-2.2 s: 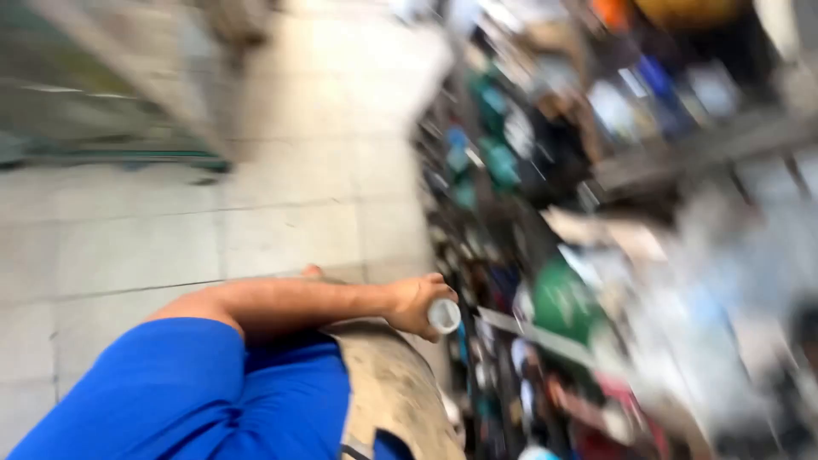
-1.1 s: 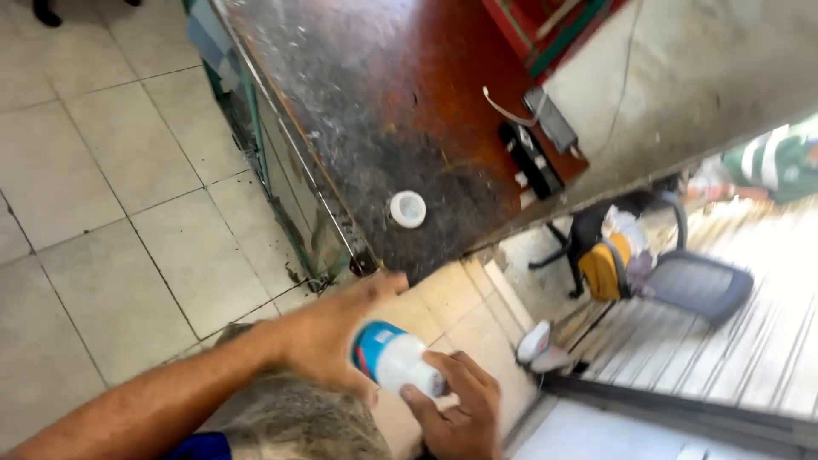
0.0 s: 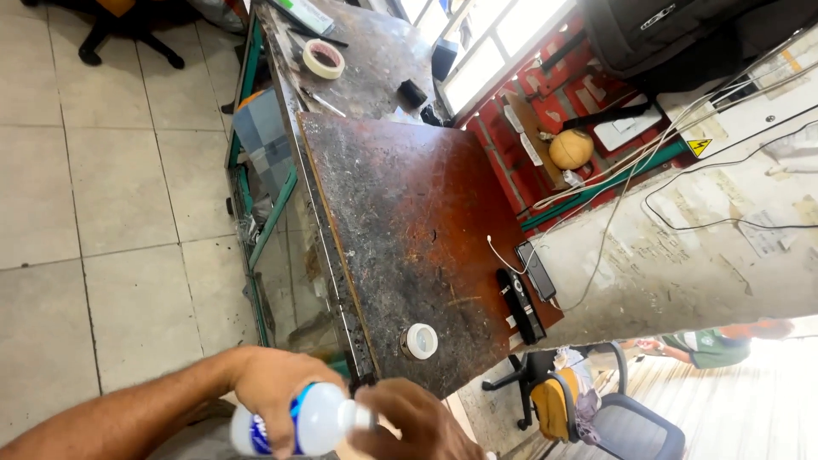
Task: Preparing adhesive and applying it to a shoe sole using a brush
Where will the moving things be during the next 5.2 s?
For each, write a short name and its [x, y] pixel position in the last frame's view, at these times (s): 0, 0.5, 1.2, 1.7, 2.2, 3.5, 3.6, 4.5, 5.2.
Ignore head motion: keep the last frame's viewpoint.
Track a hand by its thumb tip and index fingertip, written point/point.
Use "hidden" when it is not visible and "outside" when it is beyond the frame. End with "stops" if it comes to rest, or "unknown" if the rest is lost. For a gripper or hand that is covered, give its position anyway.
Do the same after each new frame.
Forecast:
white plastic bottle with blue label: [300, 420] [325, 374] [330, 436] [332, 441] [393, 414] [460, 345] stops
small white bottle cap: [367, 417] [464, 365] stops
small translucent bottle stopper: hidden [364, 354] [378, 428] [380, 439] [427, 397] hidden hidden hidden hidden
left hand: [292, 441]/[333, 403] [325, 420]/[353, 353] outside/[358, 425] outside/[356, 439] outside/[414, 410] [410, 362]/[424, 310] stops
right hand: [363, 423]/[378, 426] [455, 368]/[470, 365] [397, 440]/[379, 448] [390, 452]/outside [413, 456]/[414, 420] [478, 352]/[472, 325] stops

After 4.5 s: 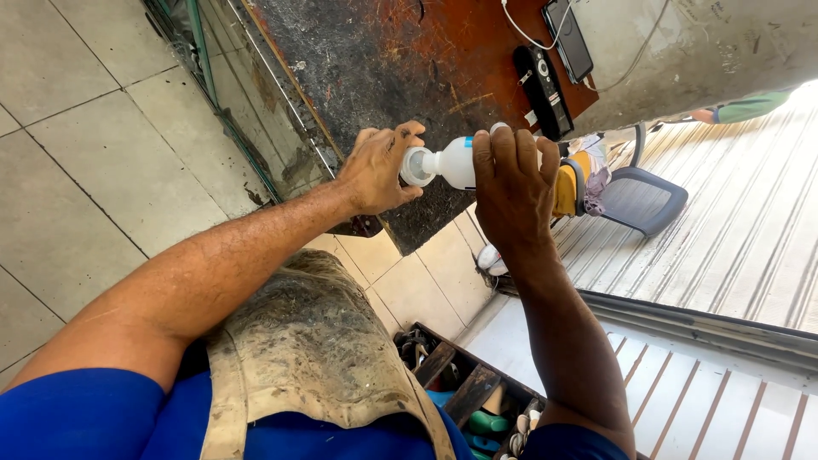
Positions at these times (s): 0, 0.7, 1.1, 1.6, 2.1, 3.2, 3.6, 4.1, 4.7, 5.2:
white plastic bottle with blue label: [469, 162] [474, 160] [476, 159] [480, 157] [481, 157] [466, 268] [421, 255] [390, 232] [378, 233] [405, 284]
small white bottle cap: [479, 180] [479, 180] [479, 180] [479, 180] [479, 180] [479, 180] [479, 180] [479, 180] [475, 179] [461, 272]
small translucent bottle stopper: hidden hidden hidden hidden hidden hidden hidden [456, 232] [427, 222] hidden
left hand: [414, 190]/[423, 130] [413, 191]/[422, 129] [412, 190]/[423, 130] [414, 188]/[425, 128] [417, 189]/[430, 127] [420, 184]/[435, 137] [401, 296]/[424, 198] [364, 253]/[395, 198] [361, 266]/[374, 200] [384, 319]/[404, 244]
right hand: [498, 165]/[480, 137] [500, 162]/[488, 135] [501, 158]/[491, 132] [508, 156]/[494, 128] [504, 154]/[492, 128] [454, 288]/[462, 223] [400, 289]/[431, 231] [462, 240]/[461, 230] [466, 184]/[479, 178] [459, 282]/[463, 270]

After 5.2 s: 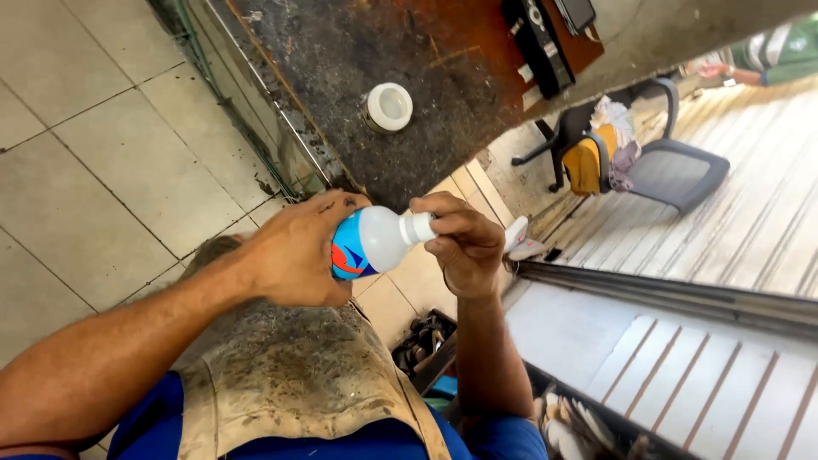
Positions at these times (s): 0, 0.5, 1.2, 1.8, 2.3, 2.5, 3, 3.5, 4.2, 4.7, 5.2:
small jar with white rim: [389, 107] [389, 107] [389, 107] [389, 107] [389, 107] [389, 107] [389, 107] [389, 107] [389, 107] [389, 107] [450, 149]
white plastic bottle with blue label: [367, 243] [332, 343] outside outside outside outside outside hidden hidden hidden hidden
small white bottle cap: [424, 226] [379, 357] hidden hidden hidden hidden hidden hidden hidden hidden hidden
left hand: [343, 281]/[366, 201] [285, 380]/[348, 319] outside outside outside outside outside outside outside/[382, 450] [428, 155]/[407, 80] [481, 167]/[481, 128]
right hand: [424, 238]/[427, 224] [376, 368]/[390, 358] outside outside outside outside outside outside outside unknown

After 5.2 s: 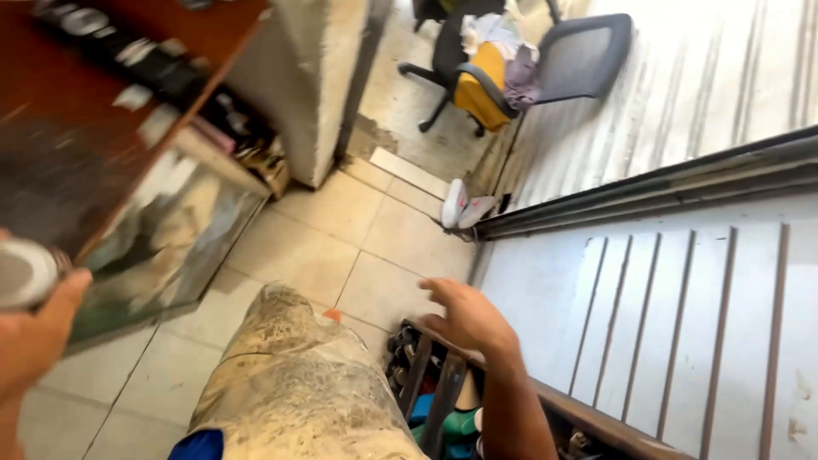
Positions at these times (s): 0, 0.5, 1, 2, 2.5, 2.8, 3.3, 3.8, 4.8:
small jar with white rim: [26, 273] [386, 149] [451, 2] outside outside outside outside outside outside
left hand: [82, 272]/[19, 231] [399, 166]/[390, 127] [460, 23]/outside outside outside outside outside outside outside
right hand: [425, 315]/[426, 283] [484, 241]/[484, 233] [508, 173]/[507, 170] outside outside outside outside outside outside

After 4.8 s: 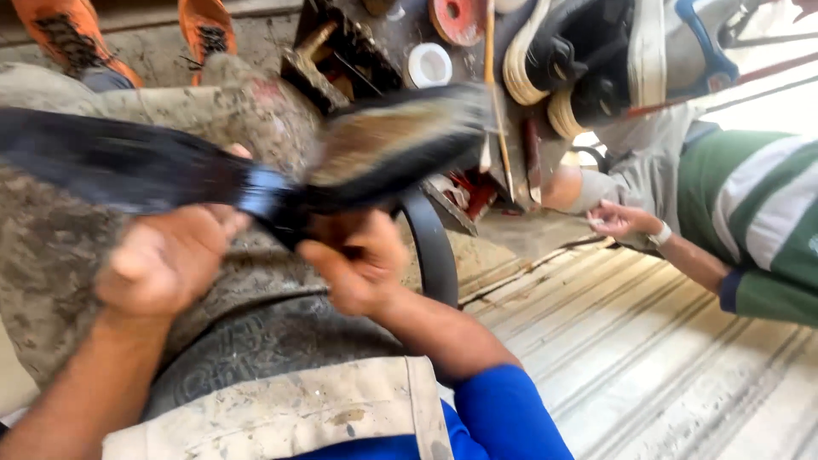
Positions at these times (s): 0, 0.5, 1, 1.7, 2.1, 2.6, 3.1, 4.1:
small jar with white rim: [429, 66] [429, 66] [429, 66] [360, 77] [163, 123] [149, 147] [146, 155] [146, 155]
black shoe with peeled-back sole: [307, 185] [200, 260] [145, 297] [36, 336] [21, 361] [26, 363] [43, 349] [35, 367]
long wooden-handled brush: [489, 64] [489, 64] [539, 47] outside [69, 55] [67, 91] [331, 66] [333, 42]
right hand: [319, 245]/[351, 254] [426, 186]/[420, 201] [504, 140]/[513, 118] [354, 80]/[375, 34] [177, 142]/[161, 77] [167, 169]/[151, 106] [184, 126]/[200, 142] [184, 117]/[191, 114]

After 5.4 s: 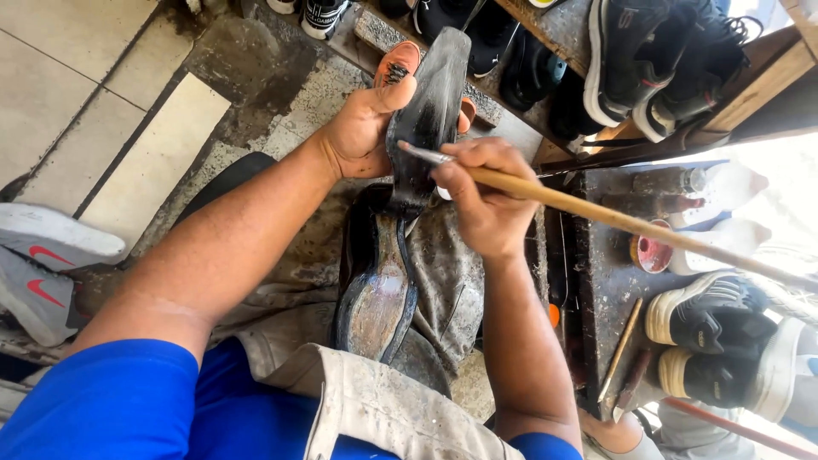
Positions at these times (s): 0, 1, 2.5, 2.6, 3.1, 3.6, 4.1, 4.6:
long wooden-handled brush: [601, 215] [588, 228] [561, 322] [555, 338] [516, 337] [568, 325] [602, 289] [624, 249]
left hand: [409, 83]/[464, 123] [408, 83]/[462, 112] [397, 78]/[460, 107] [397, 78]/[447, 79] [388, 78]/[444, 75] [389, 79]/[451, 85] [393, 83]/[459, 118] [378, 75]/[452, 119]
right hand: [451, 165]/[473, 158] [422, 202]/[425, 210] [428, 232]/[432, 241] [423, 241]/[420, 251] [418, 240]/[429, 243] [426, 230]/[427, 239] [454, 201]/[463, 214] [496, 214]/[504, 205]

